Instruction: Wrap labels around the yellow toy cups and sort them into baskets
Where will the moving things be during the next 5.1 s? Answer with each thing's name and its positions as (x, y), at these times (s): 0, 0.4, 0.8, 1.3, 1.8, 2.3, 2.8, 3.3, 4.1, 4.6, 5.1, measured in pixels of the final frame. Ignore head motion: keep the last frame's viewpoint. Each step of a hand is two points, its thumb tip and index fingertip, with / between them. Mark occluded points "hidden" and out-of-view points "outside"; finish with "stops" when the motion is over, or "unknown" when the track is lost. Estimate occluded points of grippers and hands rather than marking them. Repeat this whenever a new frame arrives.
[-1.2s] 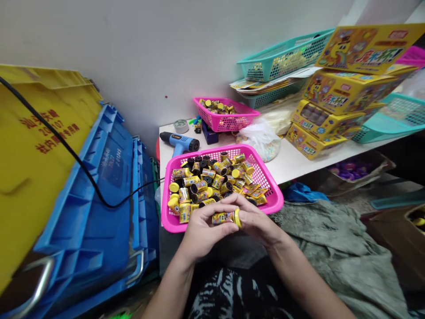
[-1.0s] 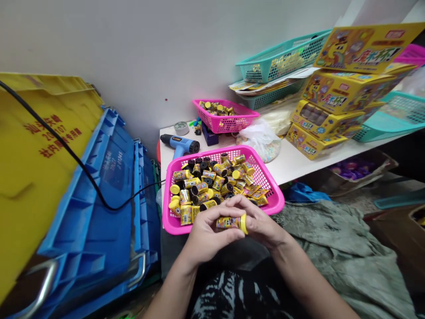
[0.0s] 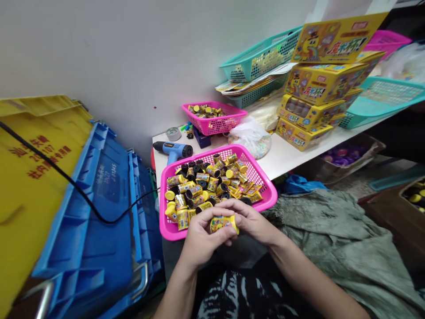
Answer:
yellow printed label sleeve: (222, 224) (217, 211) (221, 216) (220, 220) (219, 220) (219, 221) (183, 195) (182, 191) (204, 221) (169, 230) (181, 210)
black toy cup with yellow lid: (229, 224) (223, 208) (230, 214) (228, 218) (228, 218) (224, 217) hidden hidden hidden hidden hidden
black toy cup with yellow lid: hidden hidden hidden hidden hidden hidden hidden hidden hidden (198, 157) (201, 193)
left hand: (237, 227)/(233, 217) (212, 204)/(222, 198) (217, 212)/(223, 205) (238, 225)/(232, 211) (240, 226)/(234, 209) (214, 223)/(221, 209) (189, 191)/(184, 188) (191, 185)/(188, 182) (213, 212)/(206, 208) (177, 219)/(177, 220) (187, 201)/(185, 198)
right hand: (233, 217)/(216, 209) (229, 218)/(224, 201) (234, 224)/(227, 204) (234, 214)/(217, 204) (233, 216)/(217, 209) (225, 227)/(221, 210) (234, 173)/(233, 165) (245, 179)/(240, 184) (220, 167)/(217, 171) (193, 158)/(192, 158) (202, 202)/(198, 189)

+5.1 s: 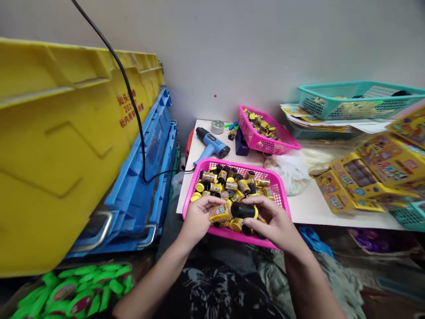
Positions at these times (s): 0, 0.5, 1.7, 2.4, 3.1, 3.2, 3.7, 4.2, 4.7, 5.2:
yellow printed label sleeve: (220, 213) (230, 212) (249, 219) (255, 220) (248, 211) (248, 211) (243, 208) (249, 215) (230, 228) (200, 222)
black toy cup with yellow lid: (244, 211) (241, 213) (257, 221) (262, 221) (254, 211) (255, 211) (251, 208) (256, 215) (244, 222) hidden
left hand: (229, 210)/(225, 204) (242, 219)/(238, 206) (260, 228)/(263, 213) (268, 233)/(270, 214) (242, 207)/(244, 199) (241, 206)/(242, 200) (259, 214)/(254, 205) (264, 218)/(262, 207) (235, 221)/(235, 212) (211, 220)/(207, 215)
right hand: (243, 219)/(242, 204) (246, 225)/(238, 198) (267, 214)/(253, 210) (278, 220)/(260, 209) (254, 218)/(254, 201) (254, 221)/(254, 202) (266, 206)/(249, 190) (262, 208)/(244, 197) (241, 227)/(239, 210) (230, 176)/(225, 173)

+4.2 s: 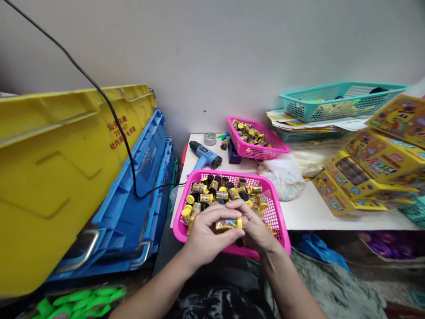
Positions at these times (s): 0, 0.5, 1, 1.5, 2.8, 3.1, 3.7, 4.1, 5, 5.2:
yellow printed label sleeve: (226, 225) (214, 241) (186, 236) (170, 237) (201, 224) (201, 223) (196, 217) (198, 215) (204, 219) (207, 225)
black toy cup with yellow lid: (234, 224) (228, 234) hidden hidden hidden hidden hidden hidden hidden hidden
black toy cup with yellow lid: hidden hidden hidden (216, 184) (218, 220) (217, 221) (218, 217) (217, 220) (213, 221) (214, 226)
left hand: (240, 228)/(239, 216) (217, 232)/(220, 223) (196, 234)/(193, 228) (179, 232)/(178, 226) (205, 218)/(210, 210) (201, 220)/(209, 213) (196, 213)/(205, 208) (200, 210)/(205, 202) (216, 229)/(214, 214) (220, 236)/(219, 219)
right hand: (237, 217)/(224, 207) (224, 239)/(223, 221) (218, 186)/(214, 184) (214, 190)/(214, 185) (217, 222)/(219, 217) (216, 215)/(223, 221) (216, 223)/(222, 211) (214, 229)/(220, 214) (219, 218)/(207, 205) (223, 224)/(213, 211)

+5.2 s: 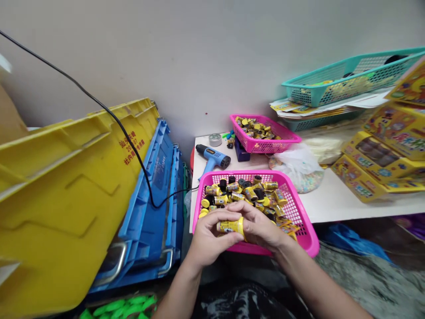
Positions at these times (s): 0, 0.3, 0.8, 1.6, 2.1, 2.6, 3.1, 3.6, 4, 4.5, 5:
yellow printed label sleeve: (228, 227) (232, 234) (233, 226) (234, 239) (203, 245) (194, 251) (229, 206) hidden hidden hidden hidden
black toy cup with yellow lid: (236, 228) (239, 234) (240, 229) (239, 237) hidden hidden hidden hidden hidden hidden hidden
black toy cup with yellow lid: hidden hidden hidden hidden hidden hidden (261, 195) (304, 213) (342, 228) (353, 210) (363, 240)
left hand: (243, 237)/(239, 219) (248, 247)/(243, 226) (246, 239)/(242, 218) (230, 239)/(234, 228) (213, 243)/(208, 232) (200, 249)/(202, 239) (225, 218)/(225, 198) (241, 227)/(233, 201) (264, 209)/(258, 191) (289, 222)/(287, 225) (289, 217)/(287, 218)
right hand: (244, 225)/(231, 212) (245, 237)/(238, 218) (247, 221)/(230, 205) (239, 246)/(235, 230) (270, 208)/(269, 197) (221, 188)/(217, 188) (258, 198)/(251, 185) unknown

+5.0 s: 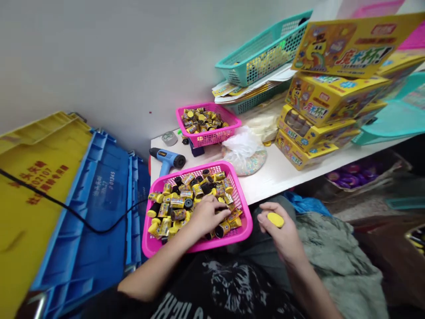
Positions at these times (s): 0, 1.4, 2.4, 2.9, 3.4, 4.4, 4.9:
black toy cup with yellow lid: (274, 221) (197, 202) (211, 202) (210, 208) (195, 211) hidden hidden
yellow printed label sleeve: hidden hidden (196, 210) (196, 208) (182, 211) hidden hidden
left hand: (227, 211)/(227, 211) (177, 202)/(184, 192) (193, 206)/(196, 204) (191, 204)/(196, 201) (192, 220)/(194, 202) (185, 199)/(185, 182) (196, 211)/(204, 210)
right hand: (258, 217)/(261, 209) (175, 206)/(192, 198) (208, 206)/(218, 197) (204, 213)/(214, 203) (203, 202)/(193, 194) (230, 209)/(226, 210) (235, 222)/(236, 226)

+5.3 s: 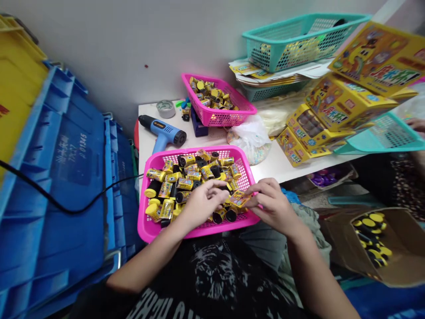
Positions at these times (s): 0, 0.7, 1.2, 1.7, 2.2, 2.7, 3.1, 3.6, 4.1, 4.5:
yellow printed label sleeve: (239, 200) hidden hidden (226, 193) (229, 179) (210, 179) (206, 187) (212, 187) stops
black toy cup with yellow lid: hidden hidden hidden hidden hidden (222, 189) (224, 188) (235, 187) (231, 190) (230, 190)
left hand: (228, 194)/(228, 187) (223, 187)/(224, 186) (226, 185)/(227, 187) (226, 186)/(221, 188) (225, 179)/(219, 162) (208, 175)/(205, 174) (205, 185)/(203, 181) (210, 185)/(211, 181) (213, 184)/(216, 181) (210, 180)/(216, 176)
right hand: (247, 202)/(246, 207) (247, 198)/(242, 200) (244, 190)/(231, 190) (257, 175)/(244, 171) (226, 182)/(229, 171) (226, 199)/(222, 200) (226, 197)/(224, 197) (239, 190)/(235, 180) (233, 194)/(232, 183) (232, 194)/(231, 184)

